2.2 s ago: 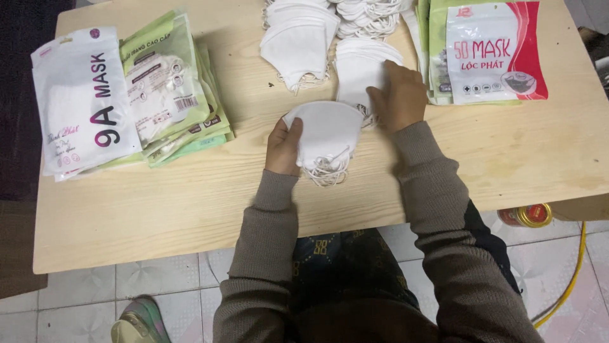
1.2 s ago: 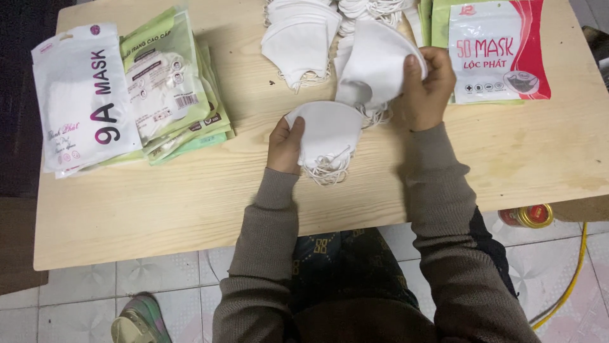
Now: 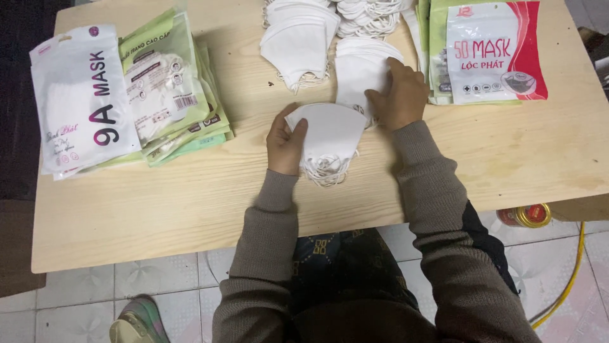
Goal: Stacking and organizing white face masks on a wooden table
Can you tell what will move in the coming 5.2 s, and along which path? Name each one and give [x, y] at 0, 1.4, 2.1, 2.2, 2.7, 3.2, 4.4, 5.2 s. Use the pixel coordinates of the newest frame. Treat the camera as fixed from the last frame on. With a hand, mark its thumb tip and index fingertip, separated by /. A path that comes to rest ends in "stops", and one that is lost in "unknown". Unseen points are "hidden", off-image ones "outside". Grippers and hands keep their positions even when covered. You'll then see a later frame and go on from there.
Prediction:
white face mask: [363, 80] [326, 129] [327, 133] [328, 133] [323, 136] hidden hidden hidden
white face mask: hidden [362, 75] [362, 75] [362, 76] [361, 79] [328, 132] [332, 129] [324, 122]
left hand: [304, 122]/[297, 104] [294, 116]/[304, 117] [299, 120]/[300, 138] [300, 120]/[294, 141] [299, 118]/[301, 136] [298, 118]/[308, 119] [304, 124]/[304, 116] [291, 120]/[301, 121]
right hand: [368, 94]/[387, 62] [369, 78]/[370, 76] [370, 84]/[390, 64] [372, 84]/[389, 61] [383, 73]/[385, 69] [343, 116]/[343, 113] [372, 83]/[391, 68] [376, 70]/[380, 68]

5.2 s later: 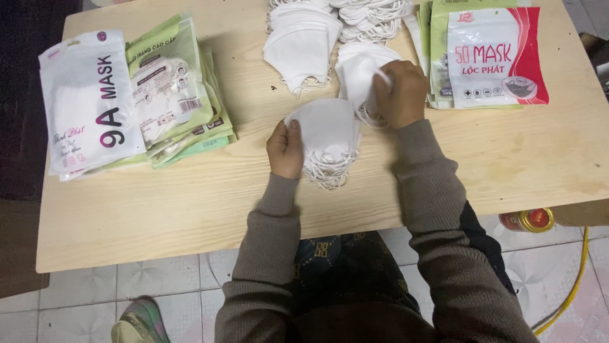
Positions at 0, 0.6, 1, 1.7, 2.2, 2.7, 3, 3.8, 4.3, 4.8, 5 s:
stack of white face masks: [326, 136] [324, 141] [325, 140] [324, 134] [324, 136] [326, 142] [325, 138] [326, 137] [327, 139] [286, 121] [283, 119]
white face mask: [362, 76] [322, 126] [322, 126] [323, 123] [324, 127] hidden hidden hidden hidden hidden hidden
white face mask: hidden [368, 74] [368, 74] [368, 74] [359, 80] [328, 121] [322, 127] [325, 128] hidden hidden hidden
white face mask: hidden hidden hidden hidden hidden [370, 70] [370, 70] [365, 73] [328, 123] hidden hidden
left hand: [294, 123]/[303, 124] [289, 122]/[296, 114] [286, 122]/[300, 120] [292, 120]/[296, 116] [293, 121]/[300, 113] [291, 119]/[295, 109] [298, 118]/[299, 106] [297, 121]/[302, 113] [293, 120]/[297, 111] [261, 114]/[263, 103] [259, 116]/[260, 103]
right hand: [378, 75]/[381, 73] [334, 122]/[333, 105] [330, 122]/[332, 106] [364, 83]/[391, 51] [382, 70]/[384, 71] [350, 101]/[352, 96] [337, 113]/[339, 107] [386, 67]/[388, 64] [349, 109]/[348, 106] [329, 119]/[330, 102] [323, 141]/[324, 106]

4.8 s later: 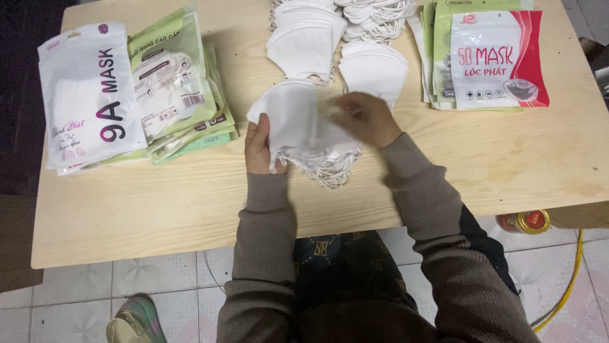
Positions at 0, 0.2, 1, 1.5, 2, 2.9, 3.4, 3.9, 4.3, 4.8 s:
stack of white face masks: [288, 120] [285, 118] [320, 130] [318, 129] [322, 136] [329, 134] [322, 135] [327, 141] stops
white face mask: hidden hidden [369, 79] [383, 75] [328, 131] [332, 132] [323, 134] hidden hidden hidden
white face mask: hidden hidden hidden hidden [375, 80] [375, 80] [367, 84] [330, 136] stops
left hand: [263, 112]/[265, 101] [261, 115]/[262, 102] [293, 120]/[295, 112] [293, 120]/[295, 113] [299, 119]/[304, 110] [305, 126]/[313, 116] [302, 120]/[307, 114] [306, 120]/[311, 116] stops
right hand: [331, 119]/[333, 102] [324, 141]/[326, 106] [372, 90]/[383, 53] [390, 69]/[397, 65] [329, 128]/[333, 123] [371, 89]/[395, 55] [394, 66]/[398, 65] [335, 106]/[335, 98] [373, 88]/[397, 56] [398, 66]/[404, 66]

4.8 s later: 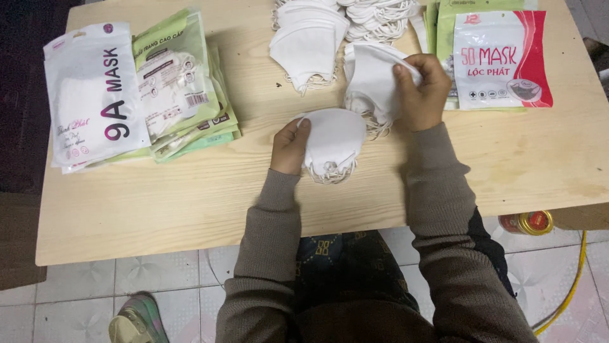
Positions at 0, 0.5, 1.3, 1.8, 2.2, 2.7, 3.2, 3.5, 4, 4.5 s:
white face mask: [379, 79] [335, 130] [334, 135] [332, 131] [324, 132] hidden hidden hidden hidden hidden
white face mask: hidden [377, 80] [377, 80] [381, 80] [373, 118] [330, 132] [330, 132] [328, 133] stops
left hand: [307, 122]/[315, 119] [300, 118]/[310, 116] [309, 123]/[316, 123] [302, 123]/[306, 112] [293, 119]/[301, 110] [299, 118]/[306, 107] [301, 120]/[307, 111] stops
right hand: [399, 67]/[405, 66] [345, 113]/[346, 105] [375, 90]/[394, 77] [395, 71]/[407, 68] [376, 102]/[377, 96] [336, 118]/[339, 111] [378, 93]/[399, 65] [381, 92]/[395, 73] [391, 78]/[390, 72] [404, 68]/[412, 57]

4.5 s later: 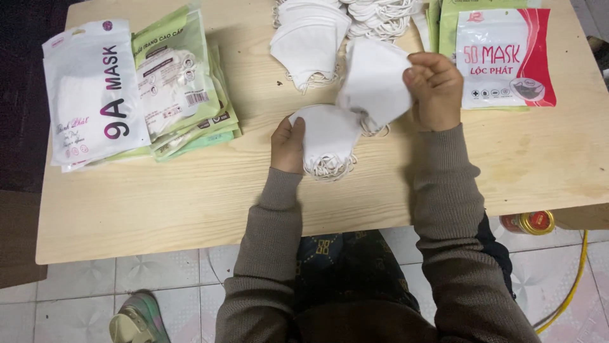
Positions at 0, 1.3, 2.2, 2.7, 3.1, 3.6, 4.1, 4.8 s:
white face mask: [377, 81] [357, 113] [334, 133] [333, 133] [333, 133] hidden hidden hidden
white face mask: hidden hidden [374, 83] [382, 77] [389, 99] [335, 132] [336, 134] [340, 136]
left hand: [298, 118]/[305, 111] [302, 118]/[307, 112] [305, 121]/[311, 115] [305, 121]/[313, 116] [307, 122]/[314, 122] [302, 116]/[311, 113] [309, 124]/[315, 114] [316, 130]/[322, 121]
right hand: [407, 67]/[415, 55] [373, 89]/[374, 81] [381, 94]/[398, 74] [403, 63]/[412, 69] [394, 83]/[399, 79] [344, 117]/[348, 108] [381, 97]/[399, 76] [387, 97]/[389, 64]

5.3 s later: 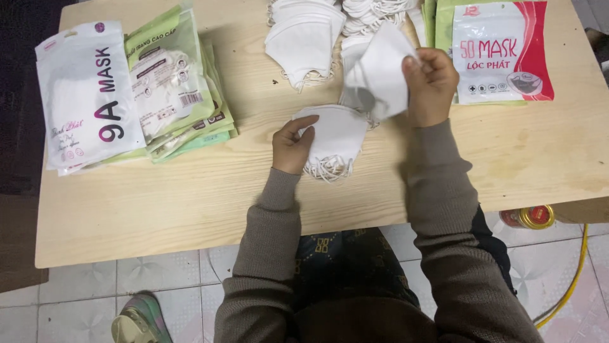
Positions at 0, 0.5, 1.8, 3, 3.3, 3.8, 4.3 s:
white face mask: [383, 71] [336, 135] hidden hidden hidden hidden hidden
white face mask: hidden [377, 74] [351, 117] [334, 129] [333, 129] hidden hidden
white face mask: hidden hidden [371, 68] [364, 82] [386, 65] [339, 126] [333, 126]
left hand: [311, 129]/[315, 117] [309, 122]/[312, 118] [294, 122]/[302, 120] [300, 118]/[309, 117] [303, 118]/[302, 137] [298, 121]/[307, 119] [300, 119]/[306, 114]
right hand: [407, 59]/[415, 57] [339, 109]/[338, 101] [362, 95]/[362, 90] [386, 87]/[390, 74] [411, 55]/[417, 56] [350, 104]/[352, 92] [347, 93]/[346, 91]

